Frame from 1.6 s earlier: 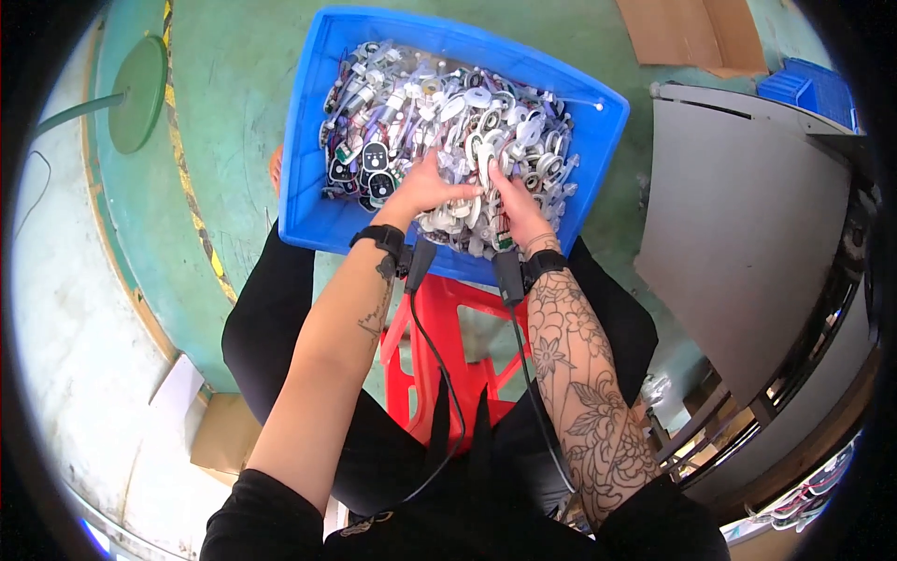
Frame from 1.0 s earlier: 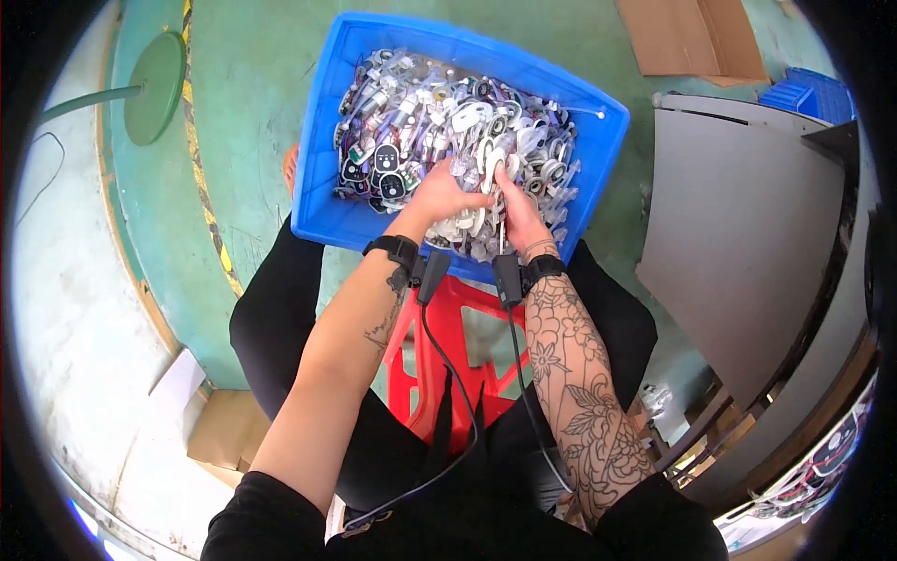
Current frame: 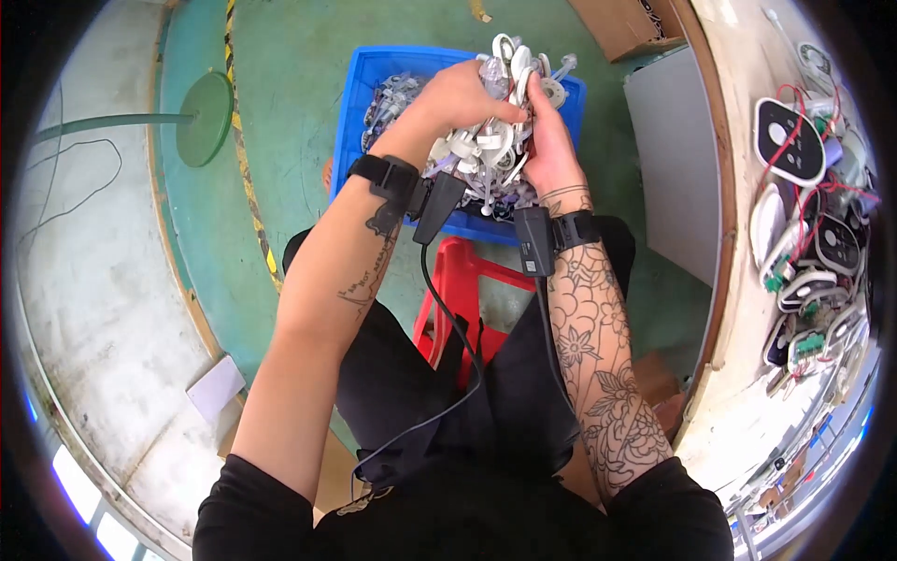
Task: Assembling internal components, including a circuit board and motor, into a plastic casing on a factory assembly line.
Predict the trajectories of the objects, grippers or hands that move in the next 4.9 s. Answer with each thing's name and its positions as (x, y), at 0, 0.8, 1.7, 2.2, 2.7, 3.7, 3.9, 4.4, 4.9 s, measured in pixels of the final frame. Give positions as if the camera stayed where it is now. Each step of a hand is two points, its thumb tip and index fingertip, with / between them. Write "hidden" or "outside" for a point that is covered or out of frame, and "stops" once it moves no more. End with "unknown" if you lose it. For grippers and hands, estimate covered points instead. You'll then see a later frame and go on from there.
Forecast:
bunch of wired pump assemblies: (493, 123) (458, 64) (351, 21) (336, 14) (301, 59) hidden hidden hidden (780, 400)
right hand: (538, 73)/(506, 75) outside unknown

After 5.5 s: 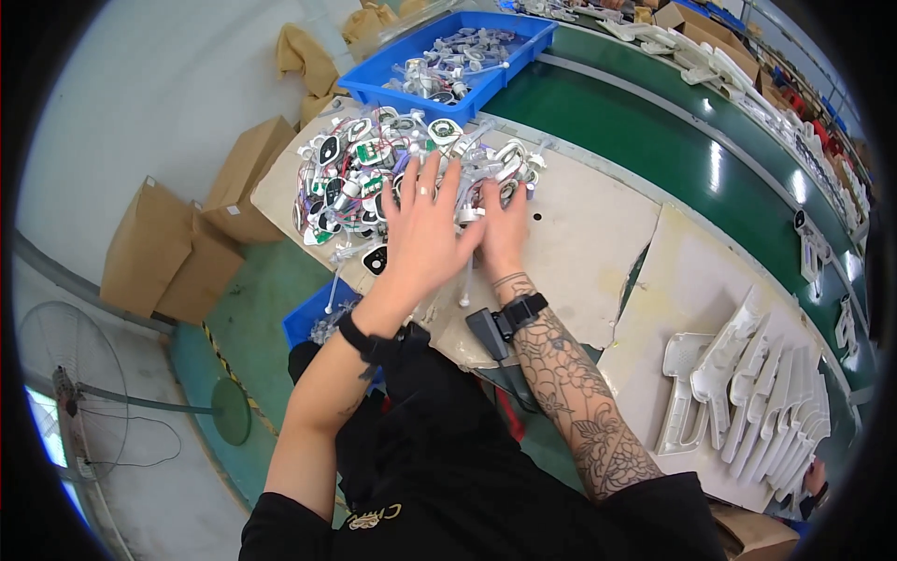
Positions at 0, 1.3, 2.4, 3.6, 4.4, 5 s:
bunch of wired pump assemblies: (455, 196) (435, 208) stops
white gun-shaped casing half: (683, 376) (683, 376) (699, 362) (648, 317) (637, 314) (592, 295)
white gun-shaped casing half: (720, 358) (720, 358) (720, 358) (715, 313) (692, 307) (692, 307)
wired motor assembly with circuit boards and green battery: hidden hidden hidden hidden (407, 188) (399, 168)
left hand: (478, 222)/(445, 163) (443, 241)/(425, 195) (540, 358)/(552, 345) (358, 352)/(357, 343) (394, 217)/(415, 185) (394, 149)/(396, 125)
right hand: (485, 179)/(507, 177) (557, 304)/(564, 294) (674, 408)/(694, 391) (700, 343)/(715, 322) (588, 370)/(616, 340) (533, 364)/(556, 333)

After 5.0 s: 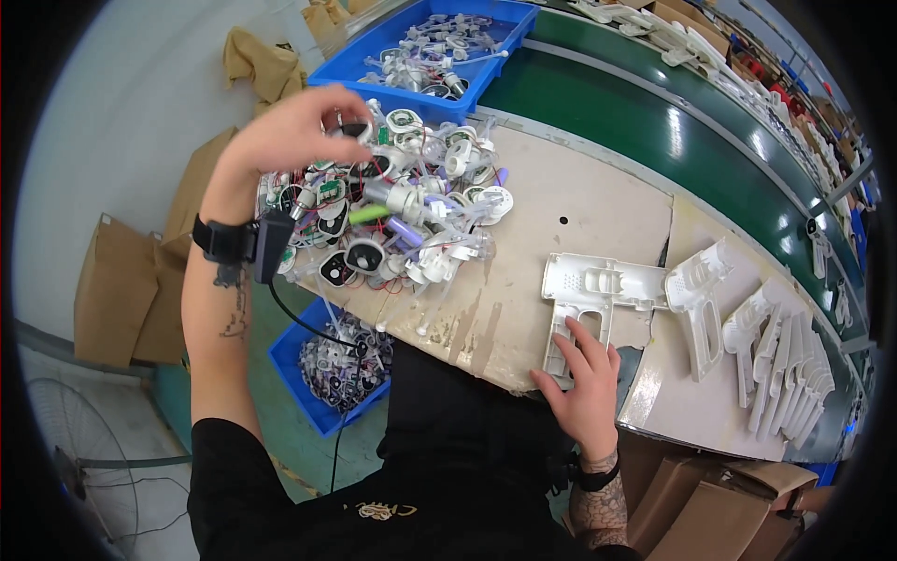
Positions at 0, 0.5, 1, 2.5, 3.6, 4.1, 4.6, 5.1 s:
white gun-shaped casing half: (589, 292) (596, 297) (574, 293) (572, 292) (551, 292) (555, 299) (568, 298) (568, 301)
wired motor assembly with circuit boards and green battery: (367, 175) (387, 35) (609, 58) (585, 248) (575, 250) (580, 251) stops
left hand: (360, 153)/(360, 125) outside outside (531, 241)/(522, 259) (520, 254)/(521, 243) (526, 241)/(530, 251) (541, 246)/(540, 257) (525, 289)/(529, 277)
right hand: (537, 375)/(558, 340) (532, 369)/(551, 332) (562, 342)/(581, 303) (555, 345)/(570, 319) (518, 355)/(533, 330) (527, 354)/(542, 331) (524, 382)/(539, 361) (535, 354)/(545, 325)

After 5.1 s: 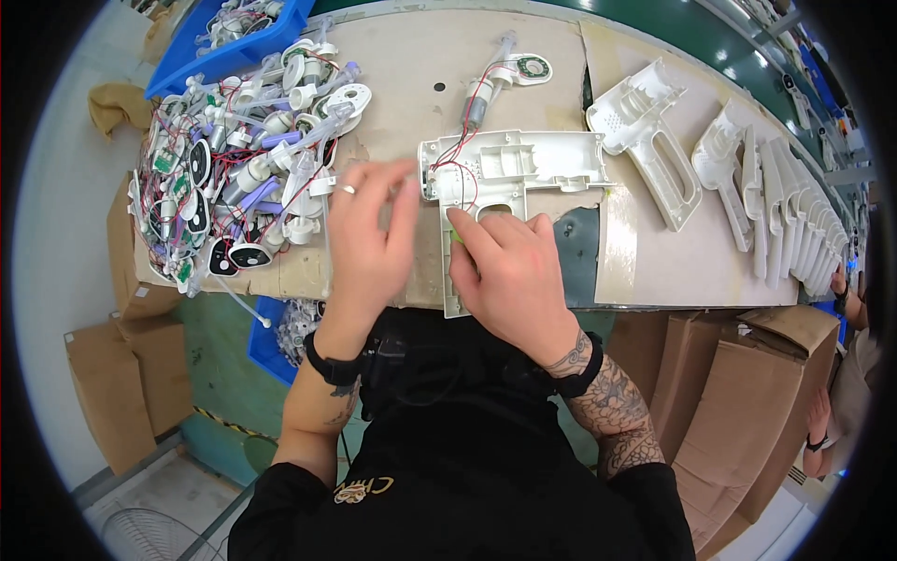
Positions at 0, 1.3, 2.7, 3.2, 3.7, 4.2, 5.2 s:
left hand: (409, 184)/(411, 168) (471, 239)/(459, 228) (465, 263)/(466, 216) (448, 246)/(453, 201) (443, 244)/(452, 203) (428, 175)/(429, 117) (465, 149)/(476, 93)
right hand: (458, 255)/(455, 217) (478, 192)/(469, 178) (464, 188)/(462, 169) (472, 175)/(473, 164) (545, 74)/(546, 54) (589, 124)/(538, 121) (510, 139)/(500, 125)

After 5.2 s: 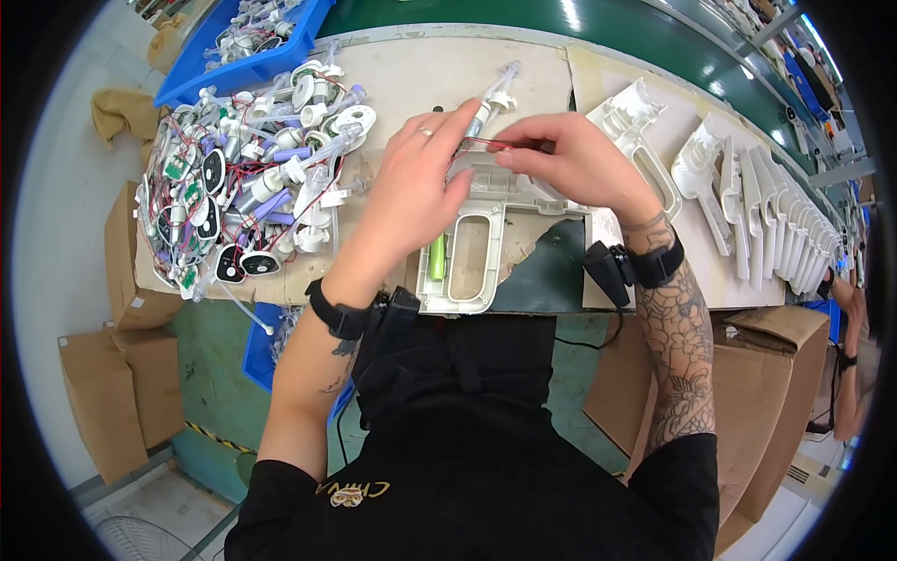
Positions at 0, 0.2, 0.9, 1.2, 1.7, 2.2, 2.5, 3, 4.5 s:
wired motor assembly with circuit boards and green battery: (476, 123) (476, 129) (471, 125) (480, 130) (453, 113) (434, 113) (440, 132) (438, 135) (437, 139)
left hand: (461, 167)/(471, 117) (454, 142)/(461, 95) (438, 138)/(435, 121) (433, 168)/(432, 130) (462, 141)/(447, 107) (438, 125)/(426, 132) (422, 131)/(418, 127) (412, 158)/(427, 145) (508, 243)/(498, 217)
right hand: (501, 157)/(492, 145) (479, 135)/(479, 130) (492, 89)/(469, 79) (511, 108)/(494, 100) (493, 76)/(467, 65) (488, 112)/(471, 95) (511, 131)/(515, 128) (542, 165)/(523, 155) (554, 202)/(529, 203)

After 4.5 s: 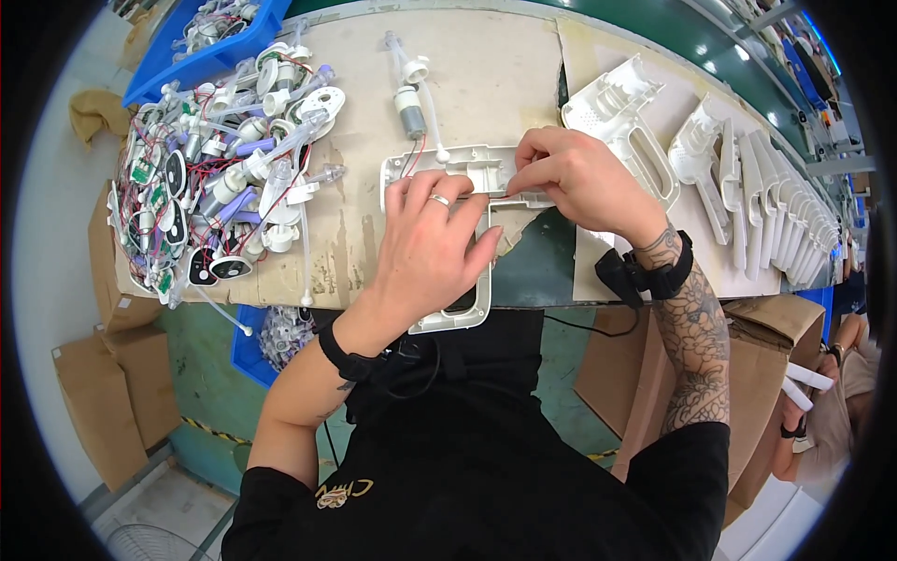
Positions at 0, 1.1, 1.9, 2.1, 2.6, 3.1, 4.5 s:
white gun-shaped casing half: (451, 189) (456, 188) (464, 188) (452, 189) (421, 201) (399, 209) (403, 212)
wired motor assembly with circuit boards and green battery: (412, 119) (426, 102) (477, 176) (469, 177) (434, 193) (390, 202) (395, 203)
left hand: (493, 233)/(481, 204) (427, 118)/(405, 102) (449, 187)/(479, 145) (443, 190)/(470, 149) (418, 186)/(445, 157) (483, 191)/(511, 153) (520, 200)/(523, 181)
right hand: (543, 186)/(516, 188) (454, 57)/(447, 43) (552, 211)/(547, 188) (543, 223)/(544, 206) (505, 240)/(508, 219) (563, 223)/(553, 201) (543, 201)/(542, 166)

